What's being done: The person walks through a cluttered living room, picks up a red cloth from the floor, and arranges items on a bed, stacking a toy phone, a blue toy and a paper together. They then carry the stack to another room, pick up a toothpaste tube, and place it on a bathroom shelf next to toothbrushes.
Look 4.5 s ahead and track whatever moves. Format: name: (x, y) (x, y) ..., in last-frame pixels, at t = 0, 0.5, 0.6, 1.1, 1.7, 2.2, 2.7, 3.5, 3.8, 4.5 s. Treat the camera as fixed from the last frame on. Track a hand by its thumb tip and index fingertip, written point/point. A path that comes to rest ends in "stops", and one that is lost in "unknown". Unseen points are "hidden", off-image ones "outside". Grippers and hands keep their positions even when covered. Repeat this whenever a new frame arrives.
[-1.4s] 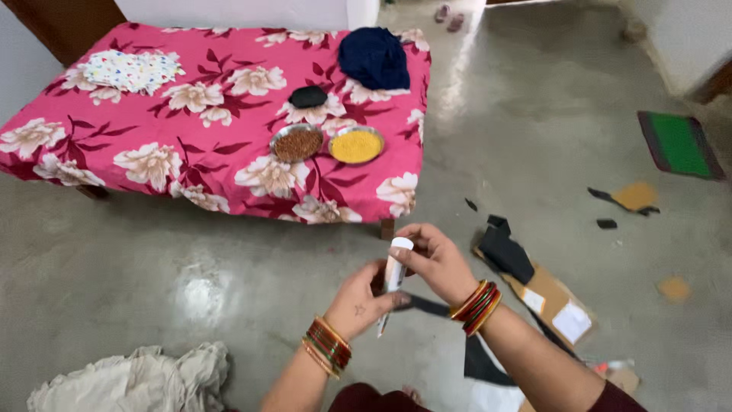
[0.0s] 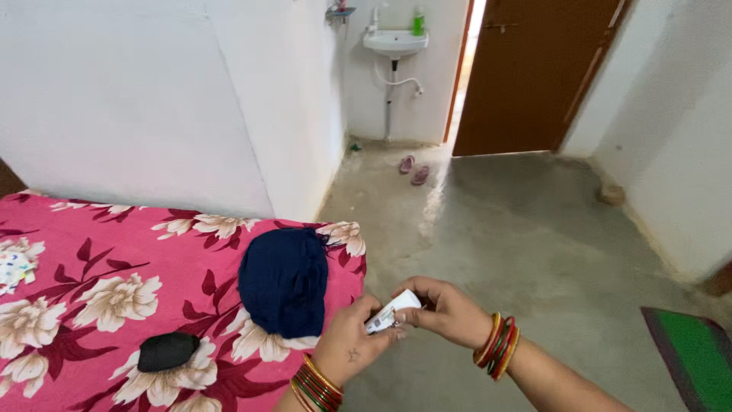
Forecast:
white Dant Kanti toothpaste tube: (391, 312) (382, 194) (384, 178) (417, 127) (400, 98) (372, 68) (354, 52) (337, 44) (329, 43) (328, 27)
left hand: (400, 338)/(377, 321) (383, 202)/(373, 199) (383, 187)/(375, 184) (403, 129)/(399, 129) (393, 92)/(393, 95) (367, 64)/(367, 67) (355, 48)/(354, 50) (341, 39)/(338, 41) (332, 37)/(330, 40) (330, 23)/(328, 23)
right hand: (397, 319)/(391, 303) (392, 175)/(388, 171) (396, 159)/(392, 156) (436, 107)/(431, 106) (415, 75)/(410, 78) (388, 53)/(384, 55) (381, 46)/(378, 50) (347, 14)/(345, 15) (338, 12)/(337, 12) (354, 3)/(351, 1)

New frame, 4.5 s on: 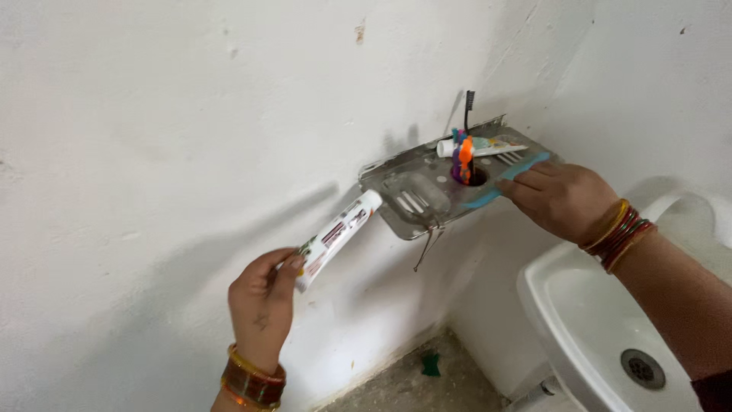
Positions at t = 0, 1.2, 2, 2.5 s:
white Dant Kanti toothpaste tube: (337, 237) (416, 181) stops
left hand: (296, 261)/(296, 252) (414, 222)/(389, 196) outside outside
right hand: (514, 195)/(503, 183) (486, 209)/(472, 199) (404, 356)/(357, 362) outside

